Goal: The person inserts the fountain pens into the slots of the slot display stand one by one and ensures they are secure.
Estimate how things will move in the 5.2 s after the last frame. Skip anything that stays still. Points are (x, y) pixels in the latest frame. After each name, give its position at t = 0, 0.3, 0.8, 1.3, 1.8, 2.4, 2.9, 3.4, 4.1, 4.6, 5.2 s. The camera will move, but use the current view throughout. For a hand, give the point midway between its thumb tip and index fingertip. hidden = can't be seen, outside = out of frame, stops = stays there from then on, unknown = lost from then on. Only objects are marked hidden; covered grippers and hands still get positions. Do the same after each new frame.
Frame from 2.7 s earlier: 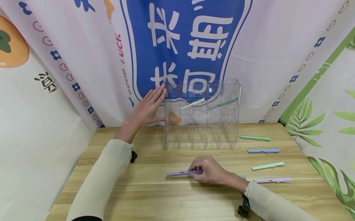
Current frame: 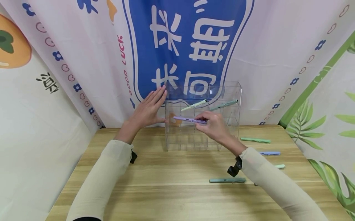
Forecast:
purple fountain pen: (190, 120) (188, 119) (186, 119) (184, 120) (182, 121) stops
right hand: (190, 122) (188, 120) (186, 119) (182, 119) (179, 120) (177, 120) (177, 120) (177, 121) (185, 117) (193, 121) (203, 134)

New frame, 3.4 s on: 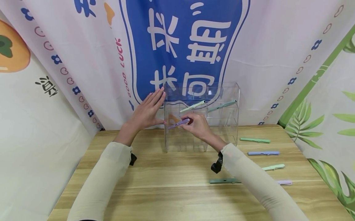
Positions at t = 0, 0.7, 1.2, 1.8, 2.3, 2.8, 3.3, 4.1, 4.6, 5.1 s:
right hand: (176, 122) (184, 118) (192, 122) (202, 135) (208, 149) (216, 166) (223, 178) (227, 183) stops

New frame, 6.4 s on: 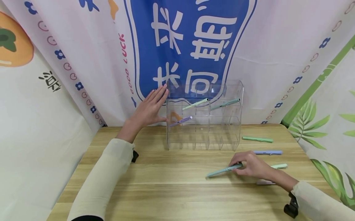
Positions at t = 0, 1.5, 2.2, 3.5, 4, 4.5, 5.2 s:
teal fountain pen: (225, 170) (221, 133) (219, 120) (212, 119) (211, 120) stops
right hand: (225, 169) (223, 132) (221, 121) (211, 118) (208, 119) stops

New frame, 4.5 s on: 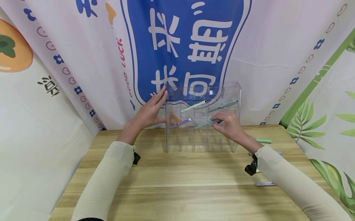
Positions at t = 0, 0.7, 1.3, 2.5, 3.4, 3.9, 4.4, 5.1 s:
right hand: (207, 122) (207, 122) (219, 122) (243, 142) (259, 165) (266, 175) (269, 182) (271, 185)

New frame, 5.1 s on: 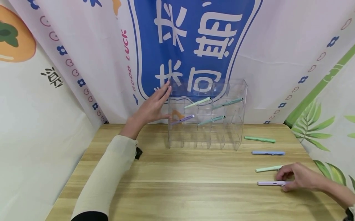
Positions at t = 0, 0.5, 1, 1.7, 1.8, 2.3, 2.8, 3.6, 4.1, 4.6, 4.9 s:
pale lilac fountain pen: (276, 184) (276, 183) (276, 182) (275, 178) (275, 177) (274, 167) (272, 155) (268, 141) (263, 130) (256, 122) (252, 119)
right hand: (274, 185) (274, 185) (273, 183) (272, 180) (272, 178) (272, 168) (270, 157) (265, 143) (261, 132) (253, 124) (251, 121)

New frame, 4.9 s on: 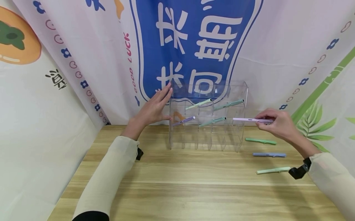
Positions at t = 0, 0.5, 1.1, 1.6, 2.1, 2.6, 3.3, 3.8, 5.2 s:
pale lilac fountain pen: (253, 120) (248, 119) (244, 119) (243, 119) (243, 119) (242, 121) stops
right hand: (251, 122) (246, 120) (242, 120) (241, 120) (240, 120) (239, 121) (237, 122) (240, 121) (255, 129)

